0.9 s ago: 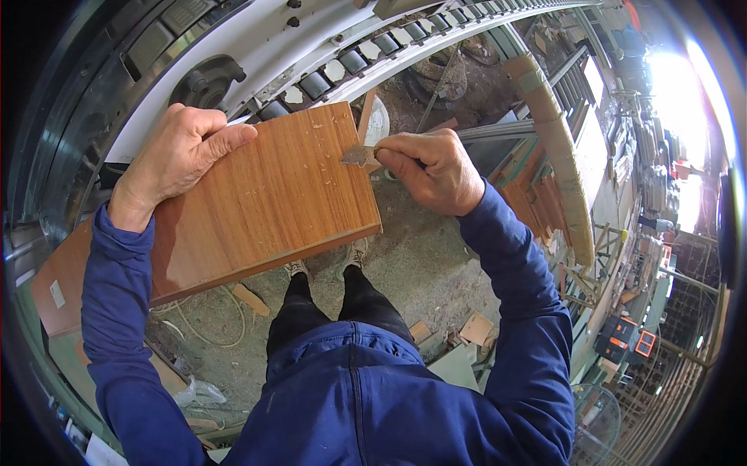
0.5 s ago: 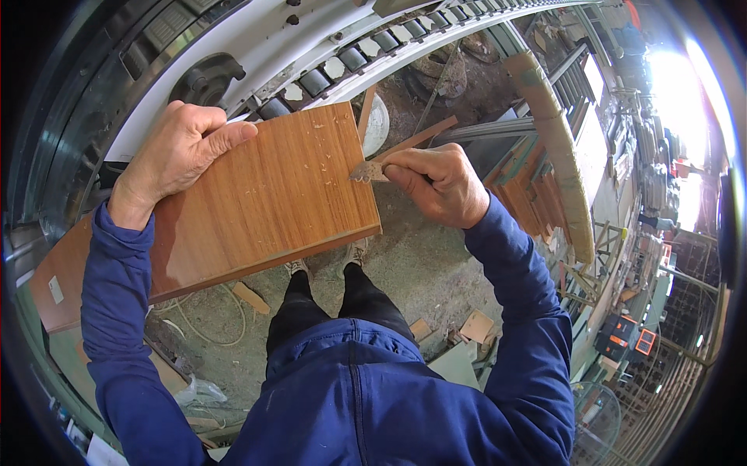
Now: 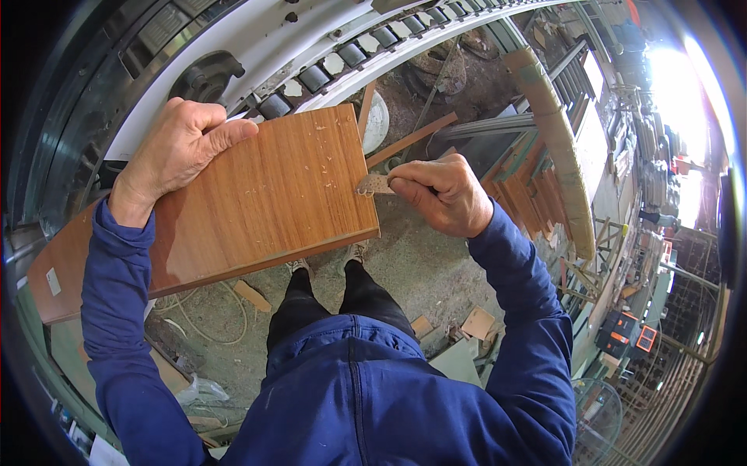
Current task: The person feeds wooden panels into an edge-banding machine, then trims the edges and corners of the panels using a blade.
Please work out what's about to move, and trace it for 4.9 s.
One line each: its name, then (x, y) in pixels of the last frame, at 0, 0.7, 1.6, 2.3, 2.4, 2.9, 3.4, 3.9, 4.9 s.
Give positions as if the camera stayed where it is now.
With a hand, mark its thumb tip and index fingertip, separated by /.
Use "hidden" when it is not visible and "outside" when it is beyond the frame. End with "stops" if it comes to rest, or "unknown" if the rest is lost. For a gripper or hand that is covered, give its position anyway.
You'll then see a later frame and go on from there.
brown wood-grain panel: (233, 205) (231, 206) (240, 191) (238, 191) stops
metal trimming blade: (381, 184) (390, 199) (390, 196) (384, 229) (383, 227) (383, 181) (367, 191) (368, 199) (370, 156)
left hand: (254, 131)/(200, 144) (255, 131)/(204, 147) (253, 125)/(201, 140) (255, 123)/(202, 140) (254, 123)/(203, 139) (256, 122)/(204, 137) (255, 122)/(203, 134) stops
right hand: (397, 188)/(392, 181) (402, 201)/(400, 196) (405, 198)/(402, 196) (397, 226)/(396, 221) (395, 228)/(401, 218) (397, 186)/(393, 190) (384, 192)/(385, 189) (387, 196)/(384, 191) (396, 164)/(385, 147)

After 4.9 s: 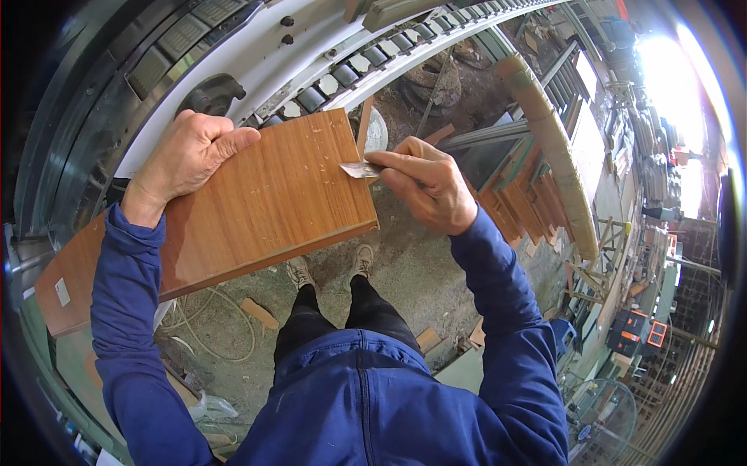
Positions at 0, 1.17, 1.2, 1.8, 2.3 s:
metal trimming blade: (365, 170) (346, 145) (347, 149) (341, 133) (339, 113)
right hand: (390, 176)/(379, 161) (360, 145)/(344, 106) (362, 148)/(345, 108) (356, 144)/(339, 104) (351, 119)/(339, 98)

